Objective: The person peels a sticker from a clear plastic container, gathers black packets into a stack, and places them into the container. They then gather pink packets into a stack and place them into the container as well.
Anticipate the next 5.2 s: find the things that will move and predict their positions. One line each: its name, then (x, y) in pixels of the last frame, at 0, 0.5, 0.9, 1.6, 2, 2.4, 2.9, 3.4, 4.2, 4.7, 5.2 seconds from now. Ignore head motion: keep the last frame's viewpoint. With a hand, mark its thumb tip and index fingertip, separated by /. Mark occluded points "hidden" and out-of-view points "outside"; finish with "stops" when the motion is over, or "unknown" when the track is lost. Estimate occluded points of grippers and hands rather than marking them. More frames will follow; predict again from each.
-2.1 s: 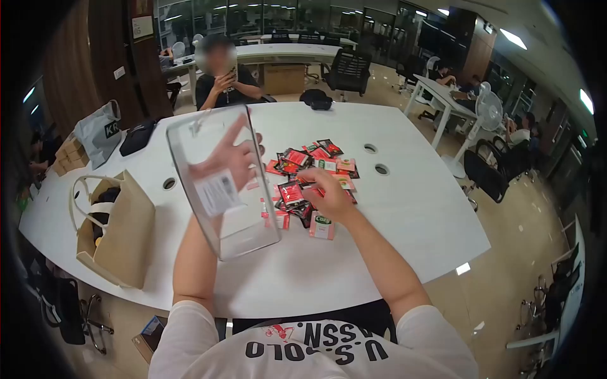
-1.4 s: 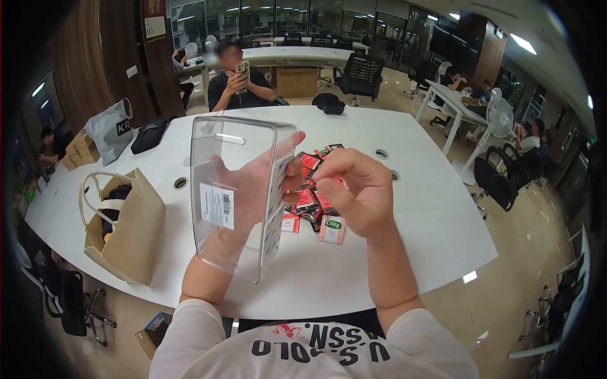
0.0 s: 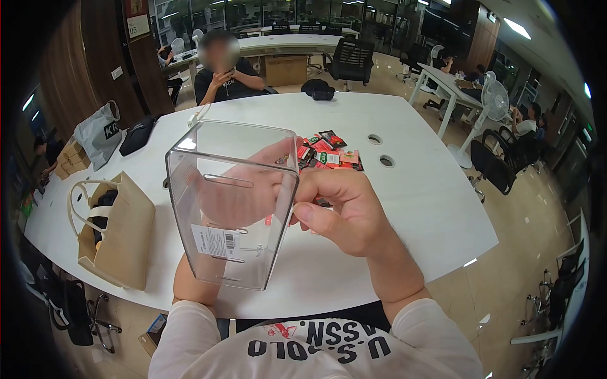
clear plastic container: (233, 199) (235, 201) (238, 200) (244, 201) (248, 201) (247, 200) (248, 199) (244, 200) (229, 195) (242, 189) (240, 194)
left hand: (165, 170)/(298, 142) (165, 165)/(294, 139) (172, 163)/(297, 142) (179, 165)/(294, 139) (248, 180)/(285, 138) (197, 172)/(286, 135) (173, 179)/(291, 132) (172, 183)/(286, 130) (160, 180)/(277, 118) (188, 216)/(255, 111) (165, 175)/(263, 116)
right hand: (295, 213)/(301, 219) (300, 215)/(302, 219) (301, 214)/(305, 220) (310, 209)/(312, 215) (312, 207)/(317, 213) (312, 207)/(315, 210) (310, 204)/(314, 205) (307, 208)/(309, 205) (316, 198)/(300, 186) (305, 177)/(305, 165) (296, 181)/(299, 162)

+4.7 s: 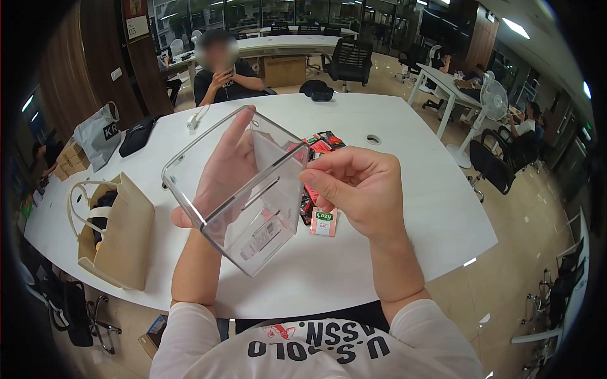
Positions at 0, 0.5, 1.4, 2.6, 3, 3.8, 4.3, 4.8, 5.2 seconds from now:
clear plastic container: (241, 189) (239, 194) (232, 195) (230, 197) (228, 195) (231, 198) (396, 218) (419, 217) (419, 218)
left hand: (187, 215)/(253, 112) (165, 176)/(262, 116) (183, 182)/(271, 118) (173, 180)/(272, 120) (176, 180)/(268, 115) (201, 154)/(224, 111) (356, 249)/(395, 174) (419, 240)/(447, 206) (420, 241)/(446, 210)
right hand: (303, 176)/(303, 165) (294, 180)/(297, 162) (284, 194)/(290, 177) (275, 202)/(291, 188) (272, 204)/(286, 175) (293, 198)/(290, 142) outside/(503, 378) (525, 333)/(514, 329) (522, 284)/(496, 303)

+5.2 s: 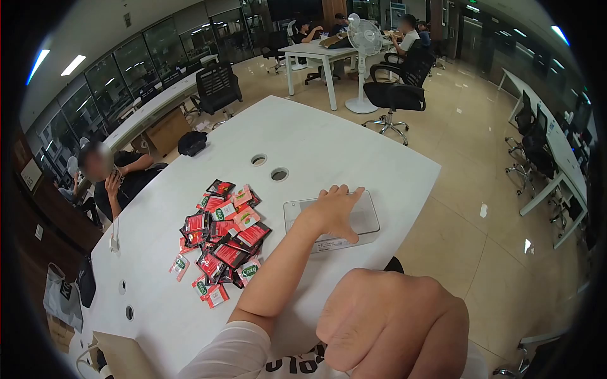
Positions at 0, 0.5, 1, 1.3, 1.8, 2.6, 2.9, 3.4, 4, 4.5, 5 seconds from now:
clear plastic container: (332, 221) (328, 224) (325, 223) (325, 224) (316, 226) stops
stack of black and red packets: hidden hidden hidden hidden hidden hidden hidden hidden (208, 268) (169, 257) (196, 265)
left hand: (348, 241)/(359, 189) (345, 241)/(352, 191) (344, 245)/(350, 192) (345, 244)/(350, 189) (259, 274)/(243, 208) (231, 278)/(222, 236) (238, 284)/(229, 243) (213, 273)/(203, 250) (217, 281)/(204, 250) (148, 254)/(173, 237) (177, 255)/(197, 246)
right hand: outside outside/(384, 370) outside/(375, 363) outside (235, 239)/(236, 224) (182, 262)/(193, 240) (202, 265)/(200, 253) (201, 263)/(193, 259) (231, 273)/(224, 243) (225, 248)/(219, 242) (215, 254)/(217, 245)

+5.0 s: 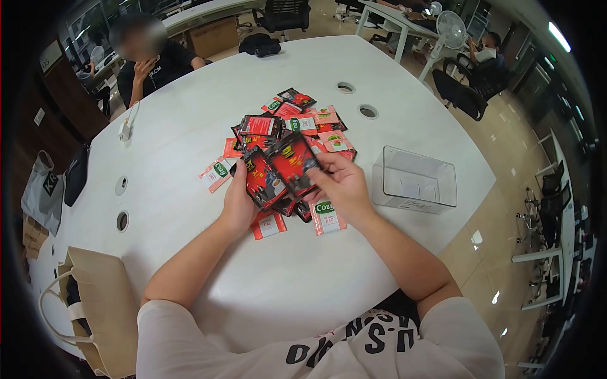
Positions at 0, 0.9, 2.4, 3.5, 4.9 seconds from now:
stack of black and red packets: (263, 177) (222, 159) (233, 161) (240, 170) (231, 167)
left hand: (240, 157)/(271, 153) (205, 143)/(232, 135) (212, 138)/(249, 141) (229, 145)/(264, 149) (227, 153)/(243, 136)
right hand: (309, 171)/(308, 160) (300, 193)/(291, 183) (246, 151)/(237, 134) (251, 292)/(248, 279) (255, 139)/(246, 147)

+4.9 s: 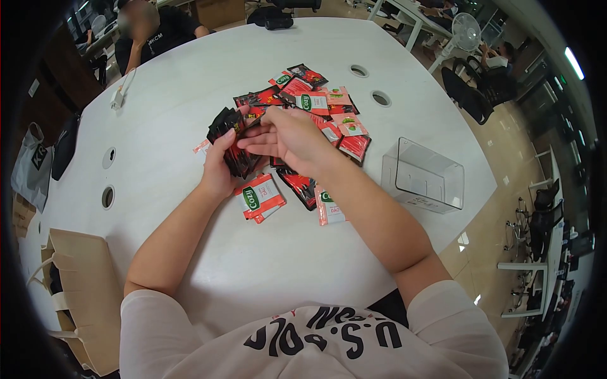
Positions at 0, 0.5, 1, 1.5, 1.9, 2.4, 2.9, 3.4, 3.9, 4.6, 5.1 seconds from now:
stack of black and red packets: (232, 142) (233, 138) (221, 134) (232, 140) (225, 134) (217, 133) (217, 133) (218, 133) (221, 132) (228, 135) (235, 134)
left hand: (230, 126)/(249, 108) (221, 115)/(248, 119) (199, 115)/(229, 111) (223, 114)/(251, 122) (219, 116)/(240, 120) (205, 122)/(227, 115) (206, 121)/(228, 115) (207, 121)/(229, 118) (212, 118)/(233, 114) (218, 114)/(248, 115) (217, 116)/(248, 114)
right hand: (264, 112)/(252, 121) (266, 104)/(262, 108) (264, 142)/(263, 128) (243, 128)/(249, 111) (245, 132)/(242, 113) (258, 149)/(260, 130) (261, 149)/(267, 130) (265, 144)/(269, 141) (263, 128)/(265, 126) (238, 153)/(240, 149) (289, 116)/(294, 94)

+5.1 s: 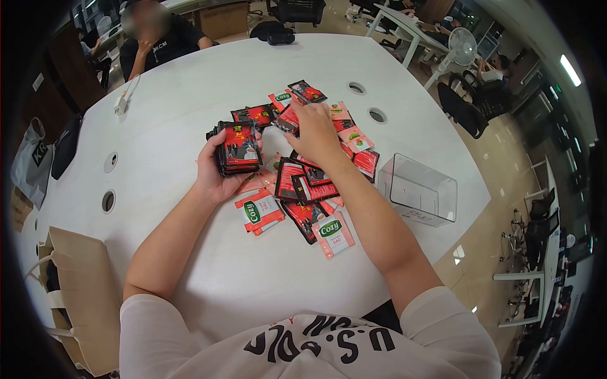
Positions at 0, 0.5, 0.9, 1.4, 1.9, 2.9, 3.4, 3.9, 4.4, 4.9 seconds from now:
left hand: (222, 129)/(251, 128) (221, 128)/(249, 127) (215, 128)/(243, 126) (223, 134)/(254, 136) (222, 130)/(250, 134) (223, 130)/(262, 137) (222, 129)/(264, 133) (217, 136)/(262, 141) (219, 137)/(260, 140) (220, 134)/(252, 133)
right hand: (290, 131)/(295, 111) (292, 86)/(292, 85) (241, 155)/(250, 131) (238, 150)/(252, 127) (302, 166)/(311, 153) (274, 118)/(269, 123) (263, 129)/(269, 124) (259, 145)/(255, 136) (257, 145)/(260, 123) (281, 195)/(287, 174)

